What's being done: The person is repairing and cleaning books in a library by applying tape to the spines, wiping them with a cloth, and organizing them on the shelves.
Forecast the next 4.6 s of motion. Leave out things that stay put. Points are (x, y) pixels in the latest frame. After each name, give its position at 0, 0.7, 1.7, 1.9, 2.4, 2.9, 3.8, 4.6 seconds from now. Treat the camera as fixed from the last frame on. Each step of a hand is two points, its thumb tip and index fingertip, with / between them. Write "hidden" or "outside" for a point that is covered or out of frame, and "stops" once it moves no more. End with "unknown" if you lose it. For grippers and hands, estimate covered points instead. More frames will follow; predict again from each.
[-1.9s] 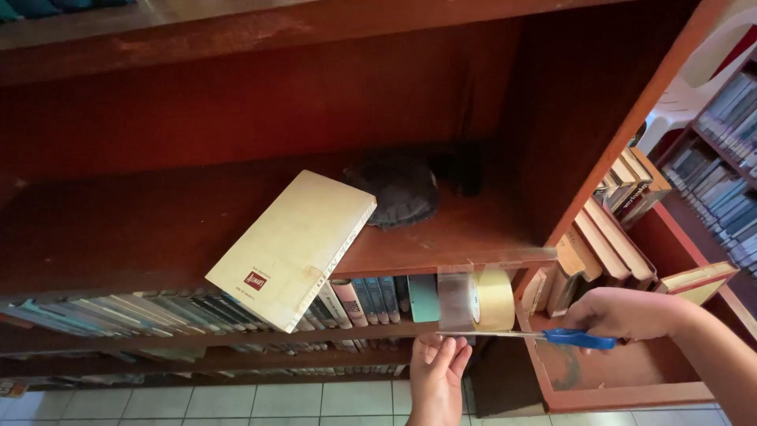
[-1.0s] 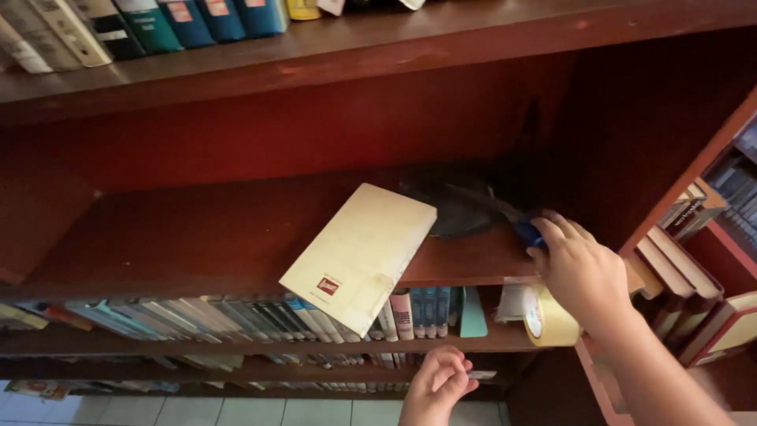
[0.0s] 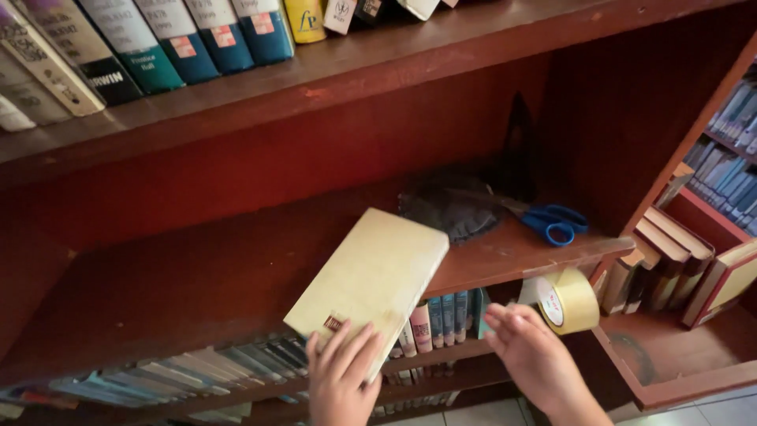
cream paperback book (Webster's Style Manual): (369, 290) (370, 301) (362, 305) (360, 305) (359, 305) (361, 306) (360, 307) (369, 306)
small strip of clear tape: (494, 310) (457, 317) (461, 324) (458, 321) (460, 323) (462, 320) hidden hidden
left hand: (372, 364)/(380, 338) (397, 379)/(379, 316) (481, 320)/(449, 322) (462, 309)/(450, 320) (470, 306)/(457, 317) (475, 306)/(461, 318) (451, 310)/(454, 302) (451, 298)/(444, 299)
right hand: (514, 320)/(510, 318) (461, 320)/(460, 323) (464, 330)/(459, 326) (461, 329)/(463, 338) (462, 324)/(466, 334) (463, 320)/(465, 332) (459, 318)/(450, 318) (489, 331)/(437, 310)

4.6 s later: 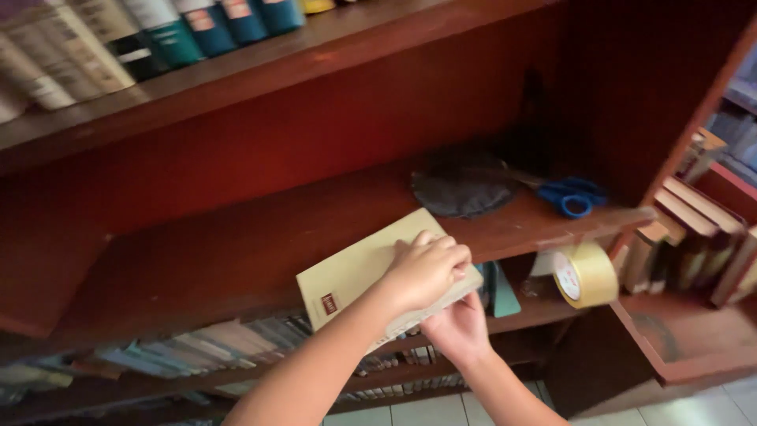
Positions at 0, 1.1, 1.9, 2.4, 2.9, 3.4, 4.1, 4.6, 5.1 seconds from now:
cream paperback book (Webster's Style Manual): (384, 282) (394, 287) (335, 307) (301, 351) (326, 363) (367, 348) (318, 346) (285, 338) (296, 373)
dark grey round cloth: (462, 183) (462, 183) (462, 183) (458, 170) (290, 321) (367, 234) (456, 345) (312, 391) (275, 367)
left hand: (466, 271)/(458, 272) (353, 368)/(322, 346) (366, 359)/(331, 333) (264, 406)/(249, 370) (305, 400)/(297, 347) (350, 401)/(351, 346) (259, 402)/(260, 353) (284, 412)/(316, 326) outside/(287, 353)
right hand: (503, 302)/(452, 284) (460, 292)/(454, 285) (361, 410)/(354, 338) (464, 158)/(466, 147) (304, 377)/(275, 311) (361, 218)/(360, 213) (452, 364)/(432, 317) outside/(289, 380) (242, 370)/(224, 305)

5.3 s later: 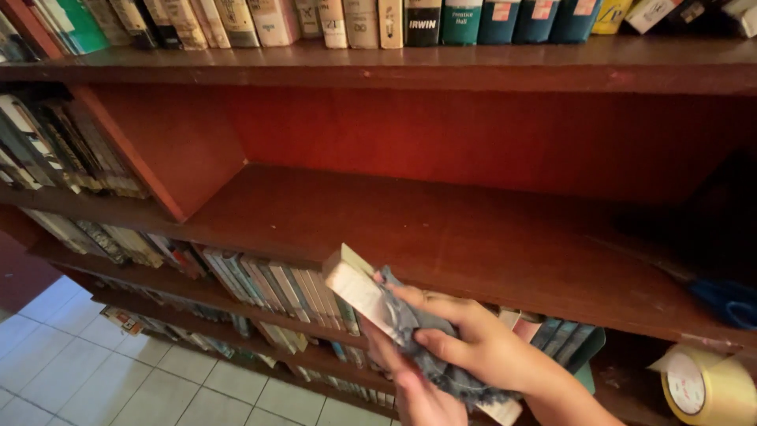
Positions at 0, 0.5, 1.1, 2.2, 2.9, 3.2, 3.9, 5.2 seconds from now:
cream paperback book (Webster's Style Manual): (414, 331) (377, 322) (428, 333) (436, 297) (407, 290) (408, 284) (439, 264) (439, 264)
blue-handled scissors: (703, 290) (703, 290) (703, 290) (703, 290) (703, 290) (703, 290) (711, 288) outside
dark grey round cloth: (432, 343) (464, 384) (502, 388) (507, 361) (515, 220) stops
left hand: (408, 365)/(377, 316) (386, 335)/(337, 301) (452, 374)/(387, 302) (441, 357)/(392, 299) (367, 320)/(339, 281) (367, 312)/(340, 286) (530, 385)/(510, 368) (684, 414)/(681, 416)
right hand: (422, 337)/(391, 290) outside/(451, 405) (514, 413)/(490, 376) (514, 371)/(497, 357) (489, 238)/(496, 208) (633, 265)/(616, 257) (739, 316)/(727, 304) outside

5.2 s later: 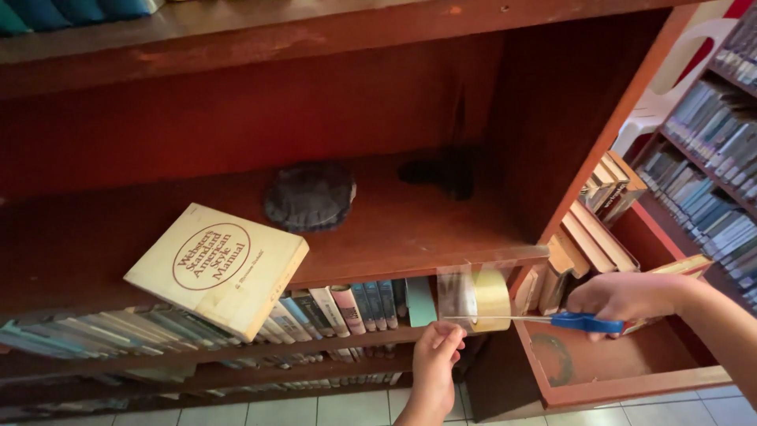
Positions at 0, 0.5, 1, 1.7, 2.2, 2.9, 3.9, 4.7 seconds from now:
blue-handled scissors: (558, 321) (562, 324) (469, 225) (480, 220) stops
small strip of clear tape: (454, 322) (470, 357) (326, 359) (223, 338) (192, 331) (198, 319) (205, 316) (203, 310)
left hand: (459, 331)/(458, 333) (465, 364)/(459, 364) (316, 373)/(327, 364) (218, 364)/(241, 344) (172, 364)/(209, 328) (199, 327)/(213, 327) (209, 324)/(219, 325) (207, 326)/(214, 332)
right hand: (594, 338)/(591, 331) (595, 318)/(587, 336) (481, 242)/(486, 224) (221, 325)/(217, 332) (190, 316)/(186, 322) (189, 309)/(193, 318) (198, 306)/(204, 313) (204, 308)/(193, 300)

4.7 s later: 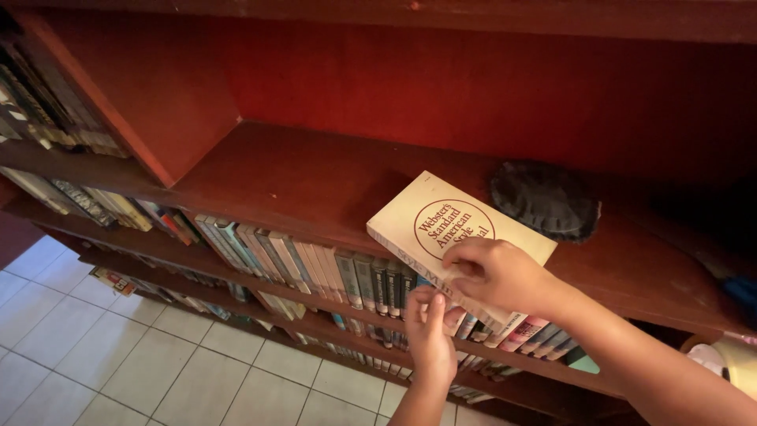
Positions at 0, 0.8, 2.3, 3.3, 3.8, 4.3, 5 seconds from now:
cream paperback book (Webster's Style Manual): (459, 245) (460, 245) (462, 245) (645, 381) outside hidden outside
left hand: (440, 297)/(438, 304) (441, 296)/(435, 305) (459, 287)/(479, 265) (595, 392)/(575, 344) outside unknown
right hand: (463, 282)/(450, 270) (452, 280)/(451, 264) (454, 287)/(440, 268) outside/(712, 402) outside outside outside

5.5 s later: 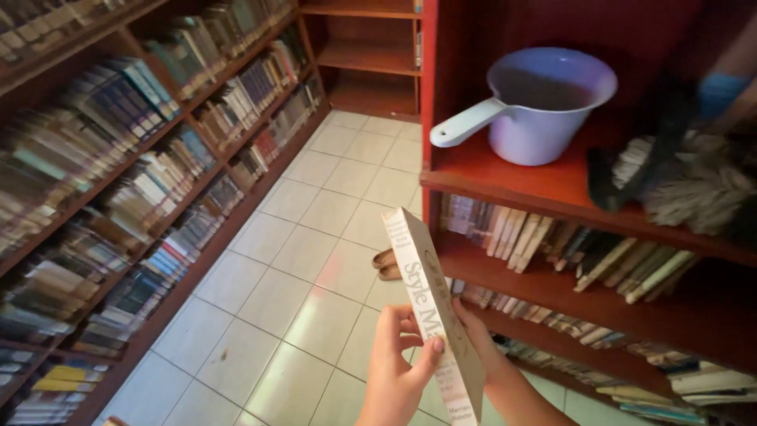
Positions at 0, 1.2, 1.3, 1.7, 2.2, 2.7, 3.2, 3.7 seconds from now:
cream paperback book (Webster's Style Manual): (435, 317) (527, 363) (519, 360) (479, 364) (449, 320) (457, 294) (449, 305) (466, 282)
left hand: (439, 334)/(427, 317) (490, 400)/(486, 374) (482, 399)/(477, 371) (446, 399)/(445, 372) (446, 313)/(441, 288) (470, 291)/(441, 264) (450, 313)/(435, 297) (467, 294)/(450, 275)
right hand: (434, 309)/(406, 309) (529, 355)/(524, 351) (521, 353)/(516, 347) (484, 357)/(478, 343) (461, 301)/(450, 288) (460, 272)/(449, 263) (484, 234)/(470, 221) (492, 217)/(489, 217)

